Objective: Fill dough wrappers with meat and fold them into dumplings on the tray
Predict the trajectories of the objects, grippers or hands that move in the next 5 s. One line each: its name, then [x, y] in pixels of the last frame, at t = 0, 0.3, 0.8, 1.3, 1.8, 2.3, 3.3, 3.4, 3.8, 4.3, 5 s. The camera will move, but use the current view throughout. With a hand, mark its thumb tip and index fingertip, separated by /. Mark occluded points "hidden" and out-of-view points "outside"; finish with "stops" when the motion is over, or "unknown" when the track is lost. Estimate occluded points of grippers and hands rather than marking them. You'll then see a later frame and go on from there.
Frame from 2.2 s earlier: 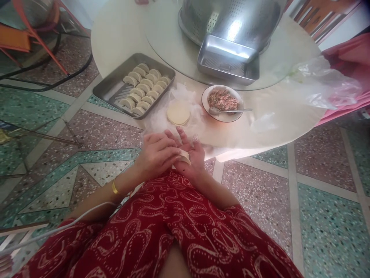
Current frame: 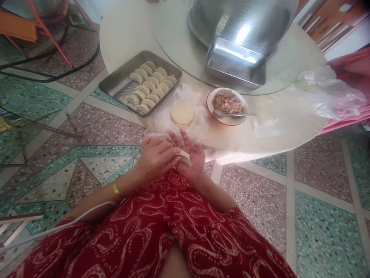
left hand: [179, 155]/[178, 153] [179, 154]/[178, 155] [175, 155]/[172, 156] [176, 156]/[172, 157] [177, 155]/[174, 157] [174, 158]/[171, 157] [178, 158]/[173, 158] [179, 159]/[175, 155] [181, 161]/[181, 150] [181, 163]/[180, 157] [178, 159]/[176, 157]
right hand: [194, 138]/[181, 131] [193, 137]/[180, 131] [196, 137]/[182, 130] [196, 137]/[183, 130] [195, 138]/[182, 131] [202, 137]/[188, 129] [200, 138]/[186, 130] [200, 138]/[186, 130] [195, 139]/[182, 131] [193, 139]/[178, 134] [199, 140]/[186, 131]

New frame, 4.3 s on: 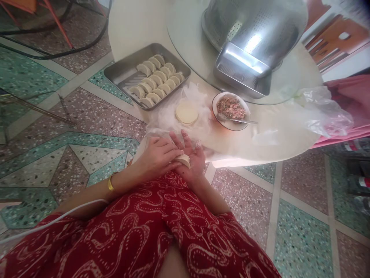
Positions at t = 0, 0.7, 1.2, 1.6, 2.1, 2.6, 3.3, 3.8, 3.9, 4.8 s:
folded crescent dumpling: [184, 159] [186, 157] [186, 157] [186, 156] [186, 156] [186, 156] [185, 159] [175, 146] [165, 127] [137, 75]
left hand: [182, 161]/[181, 155] [179, 157]/[177, 155] [179, 157]/[177, 156] [179, 156]/[178, 155] [179, 154]/[177, 156] [178, 154]/[176, 156] [181, 162]/[190, 153] [175, 147]/[183, 143] [163, 126]/[169, 122] [138, 75]/[142, 79]
right hand: [196, 139]/[182, 132] [201, 141]/[191, 130] [201, 140]/[191, 130] [201, 139]/[190, 130] [202, 141]/[190, 130] [202, 140]/[191, 130] [195, 139]/[184, 130] [201, 131]/[188, 119] [211, 131]/[198, 118] [222, 145]/[218, 134]

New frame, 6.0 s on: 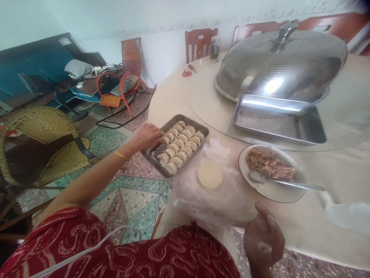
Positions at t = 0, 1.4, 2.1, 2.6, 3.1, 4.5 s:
round dough wrapper: [210, 175] [216, 174] [210, 177] [207, 173] [210, 224] [211, 232]
left hand: [162, 138]/[162, 136] [211, 183]/[208, 183] [207, 178]/[206, 179] [195, 153]/[210, 161] [197, 191]/[227, 206] [195, 198]/[221, 199]
right hand: [264, 243]/[271, 222] [239, 215]/[233, 207] [214, 170]/[213, 171] [207, 167]/[205, 168] [223, 209]/[216, 201] [215, 270]/[207, 255]

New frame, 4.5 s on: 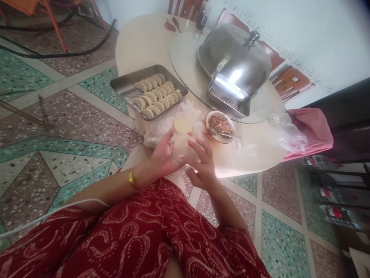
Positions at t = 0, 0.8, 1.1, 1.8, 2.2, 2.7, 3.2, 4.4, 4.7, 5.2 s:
round dough wrapper: [184, 149] [197, 149] [196, 148] [193, 149] [197, 149] [197, 149] [198, 153] [194, 153] [194, 153] [196, 149]
metal spoon: [224, 134] [225, 132] [224, 129] [226, 129] [229, 136] [231, 134] [230, 136] [229, 134] [235, 135] [221, 136]
left hand: [174, 130]/[193, 132] [193, 134]/[204, 139] [192, 133]/[202, 138] [191, 135]/[200, 139] [194, 135]/[203, 140] [195, 135]/[203, 141] [195, 140]/[205, 144] [192, 140]/[201, 144] [192, 140]/[202, 144] [193, 135]/[204, 140]
right hand: [185, 166]/[181, 160] [240, 129]/[237, 138] [233, 130]/[232, 136] [237, 127]/[232, 129] [239, 136]/[235, 136] [239, 136]/[237, 134] [235, 141]/[231, 139] [236, 136]/[231, 135] [245, 137]/[240, 137] [231, 140]/[227, 138]

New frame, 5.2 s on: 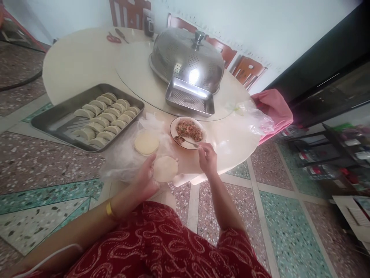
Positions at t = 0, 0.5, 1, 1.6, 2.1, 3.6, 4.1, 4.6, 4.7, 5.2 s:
round dough wrapper: [165, 168] [173, 156] [168, 159] [158, 161] [158, 165] [158, 165] [158, 165] [157, 165] [157, 165] [155, 161]
metal spoon: [191, 144] [199, 144] [187, 162] [183, 169] [174, 177] [179, 176] [177, 171] [175, 174] [175, 174] [186, 168]
left hand: [158, 154]/[173, 155] [165, 144]/[179, 146] [157, 144]/[176, 145] [145, 145]/[165, 143] [146, 147]/[169, 148] [146, 147]/[168, 148] [146, 148]/[168, 151] [145, 147]/[167, 149] [145, 147]/[167, 149] [140, 146]/[160, 141]
right hand: [199, 147]/[197, 145] [213, 145]/[208, 146] [204, 172]/[200, 169] [212, 187]/[207, 186] [202, 188]/[193, 190] [206, 189]/[201, 188] [202, 184]/[195, 183] [196, 185]/[188, 185] [196, 185]/[187, 185] [203, 179]/[199, 175]

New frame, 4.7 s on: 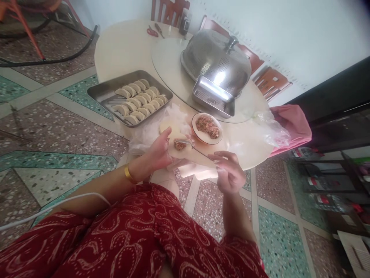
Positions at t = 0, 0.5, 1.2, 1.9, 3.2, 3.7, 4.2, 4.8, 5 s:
metal spoon: [202, 154] [212, 150] [200, 150] [197, 153] [206, 146] [205, 141] [190, 135] [195, 140] [201, 144]
left hand: [173, 130]/[191, 135] [170, 128]/[186, 127] [168, 128]/[182, 127] [170, 129]/[188, 132] [171, 127]/[185, 129] [171, 128]/[183, 130] [168, 128]/[179, 124] [166, 127]/[181, 126] [168, 127]/[183, 128]
right hand: [217, 167]/[214, 162] [225, 163]/[225, 157] [211, 163]/[211, 157] [212, 166]/[205, 164] [217, 137]/[219, 140] [218, 136]/[220, 136] [199, 129]/[197, 131] [208, 141]/[207, 138] [212, 148]/[213, 144]

